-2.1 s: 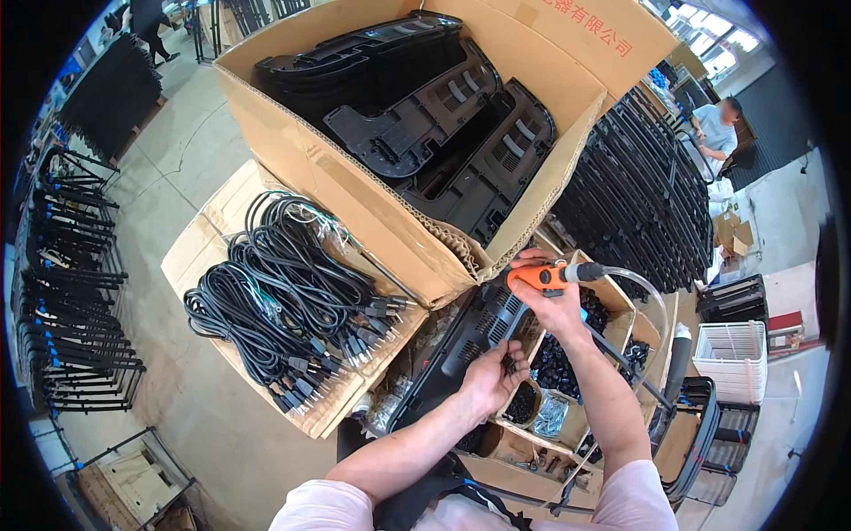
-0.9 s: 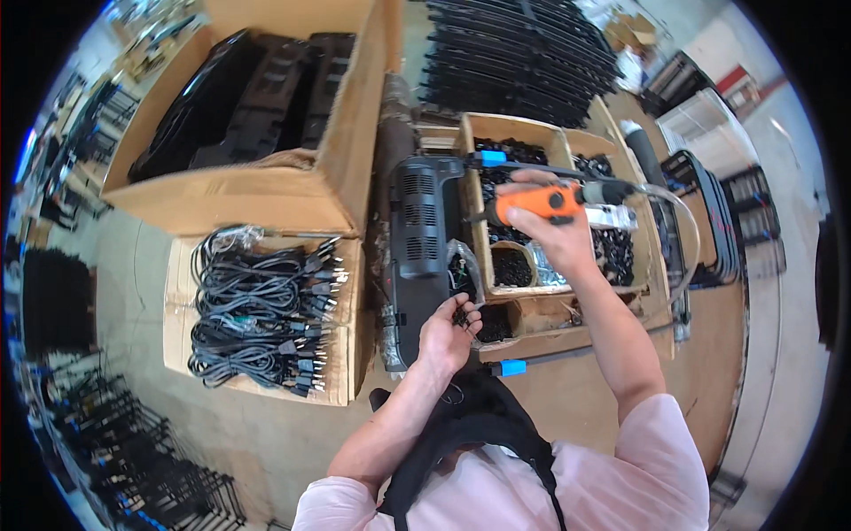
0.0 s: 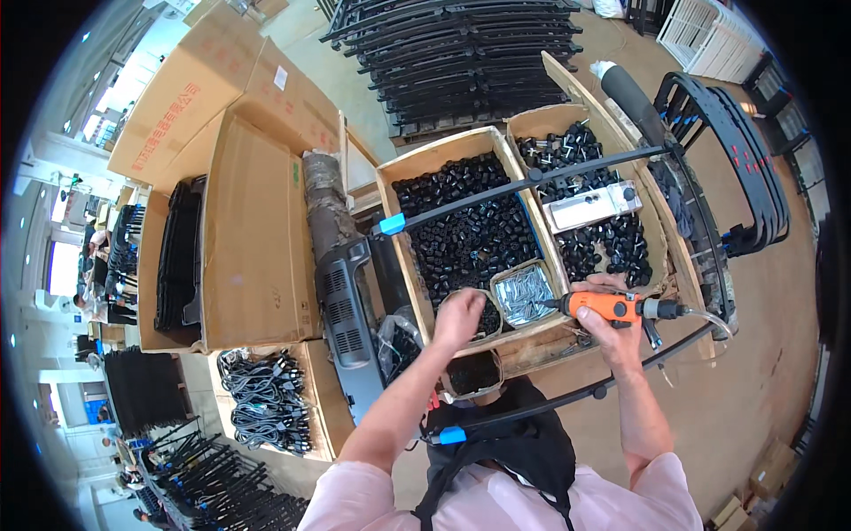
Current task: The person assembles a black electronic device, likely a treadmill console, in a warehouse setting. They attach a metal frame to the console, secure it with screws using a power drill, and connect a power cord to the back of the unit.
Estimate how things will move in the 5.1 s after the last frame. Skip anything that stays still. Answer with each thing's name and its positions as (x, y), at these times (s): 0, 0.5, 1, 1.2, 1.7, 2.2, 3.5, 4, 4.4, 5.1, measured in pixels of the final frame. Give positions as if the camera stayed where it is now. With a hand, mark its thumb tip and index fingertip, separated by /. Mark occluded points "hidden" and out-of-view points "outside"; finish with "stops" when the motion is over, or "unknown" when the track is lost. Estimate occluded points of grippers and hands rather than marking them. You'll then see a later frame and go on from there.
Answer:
orange pneumatic screwdriver: (606, 307) (596, 274) (516, 224) (514, 232) stops
left hand: (484, 302)/(484, 298) (482, 271)/(483, 259) (463, 263)/(463, 262) (450, 294)/(458, 296) (454, 351)/(460, 345) (434, 362)/(443, 361) (380, 390)/(396, 391) (383, 423)/(388, 419) (371, 412)/(378, 398) (381, 384)/(394, 376)
right hand: (584, 313)/(594, 279) (571, 279)/(579, 255) (511, 239)/(513, 242) (527, 289)/(528, 287) (525, 288)/(525, 285) (453, 361)/(452, 355) (385, 402)/(375, 389) (362, 400)/(350, 389) (366, 373)/(360, 364) (371, 375)/(369, 366)

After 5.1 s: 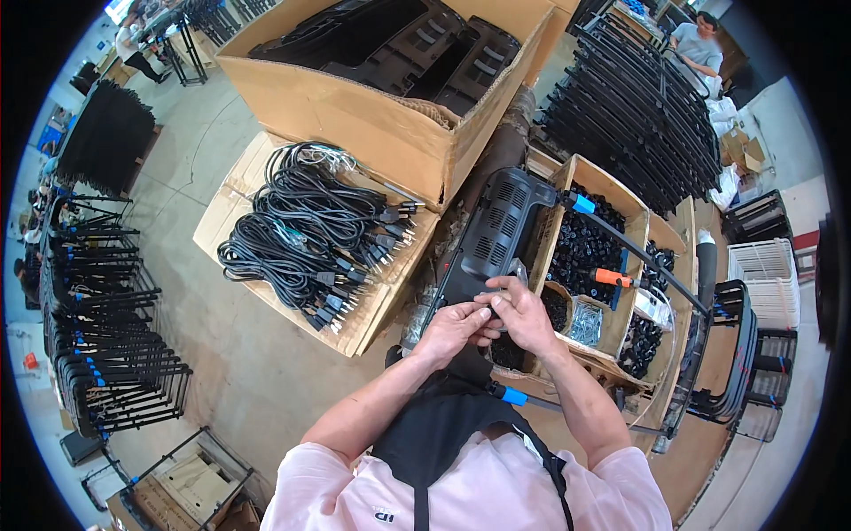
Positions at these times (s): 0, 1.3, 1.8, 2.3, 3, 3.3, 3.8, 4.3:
orange pneumatic screwdriver: (610, 277) (610, 277) (610, 277) (610, 277) (608, 273) (609, 272) (598, 269) (601, 261)
left hand: (485, 311)/(496, 312) (508, 313)/(515, 318) (539, 309)/(542, 315) (546, 279)/(552, 287) (560, 283)/(568, 291) (564, 300)/(565, 310) (550, 304)/(555, 307) (535, 310)/(541, 311)
right hand: (498, 296)/(491, 287) (496, 212)/(499, 194) (537, 313)/(531, 304) (551, 302)/(550, 297) (592, 270)/(592, 269) (584, 256)/(583, 262) (579, 257)/(580, 263) (599, 251)/(598, 260)

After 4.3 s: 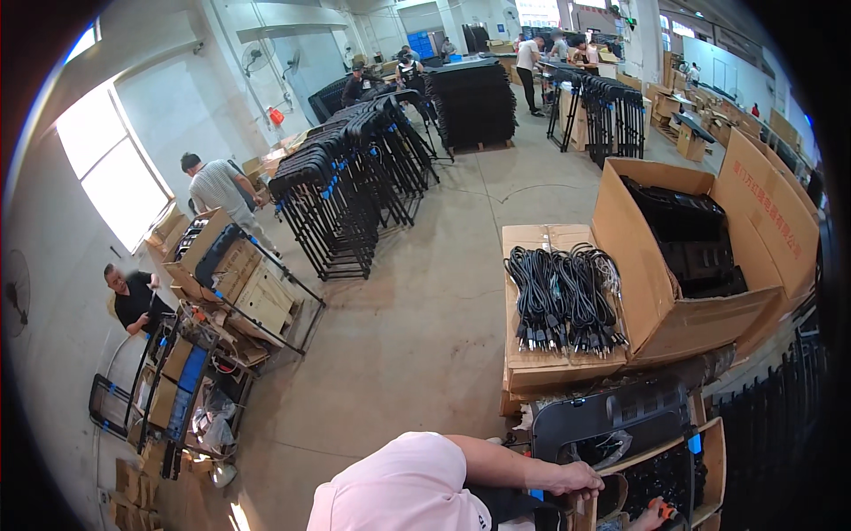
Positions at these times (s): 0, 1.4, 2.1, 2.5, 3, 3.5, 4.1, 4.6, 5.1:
orange pneumatic screwdriver: (661, 510) (656, 464) (692, 394) (690, 383) (692, 367) (689, 363) (682, 387) stops
handful of small black screws: hidden (613, 453) hidden hidden hidden hidden (620, 417) (622, 416) hidden
left hand: (601, 482)/(602, 489) (632, 436)/(633, 446) (629, 439)/(631, 449) (626, 438)/(628, 447) (626, 429)/(631, 437) (623, 425)/(628, 430) (631, 398)/(634, 405) (635, 397)/(640, 404) (629, 419)/(633, 431)
right hand: (666, 505)/(659, 509) (644, 465)/(668, 464) (683, 395)/(698, 394) (679, 386)/(694, 383) (677, 376)/(690, 369) (674, 372)/(685, 368) (668, 394)/(687, 386) (665, 398)/(684, 392) (667, 389)/(684, 385)

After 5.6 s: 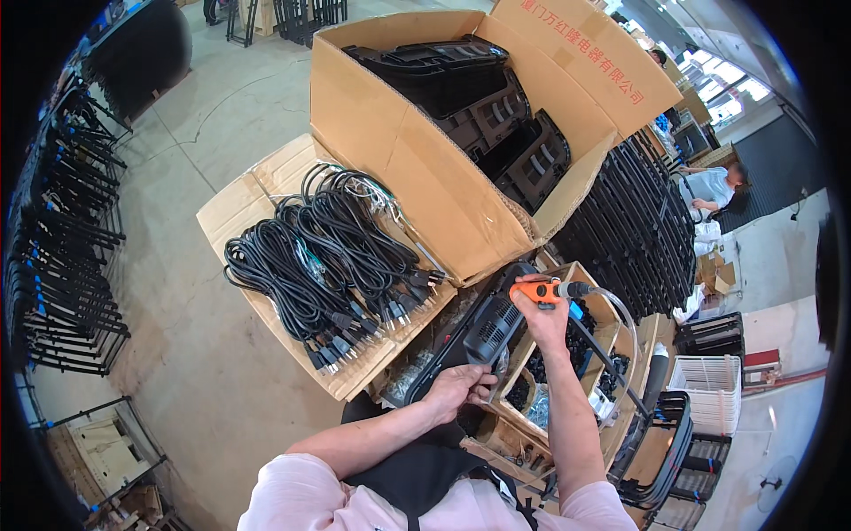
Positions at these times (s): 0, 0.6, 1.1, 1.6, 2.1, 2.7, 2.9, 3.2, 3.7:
orange pneumatic screwdriver: (540, 291) (539, 375) (528, 384) (507, 381) (503, 381) (494, 372) (516, 402) (515, 410) (509, 410)
handful of small black screws: hidden (456, 373) (459, 391) hidden hidden hidden (433, 402) stops
left hand: (479, 368)/(490, 370) (454, 346)/(467, 352) (458, 368)/(472, 372) (454, 395)/(464, 404) (445, 395)/(455, 400) (440, 388)/(450, 392) (432, 379)/(443, 383) stops
right hand: (516, 293)/(525, 280) (517, 380)/(534, 351) (504, 388)/(522, 358) (483, 383)/(499, 356) (480, 385)/(495, 357) (472, 379)/(483, 355) (491, 406)/(507, 374) (491, 415)/(508, 385) (485, 415)/(501, 385)

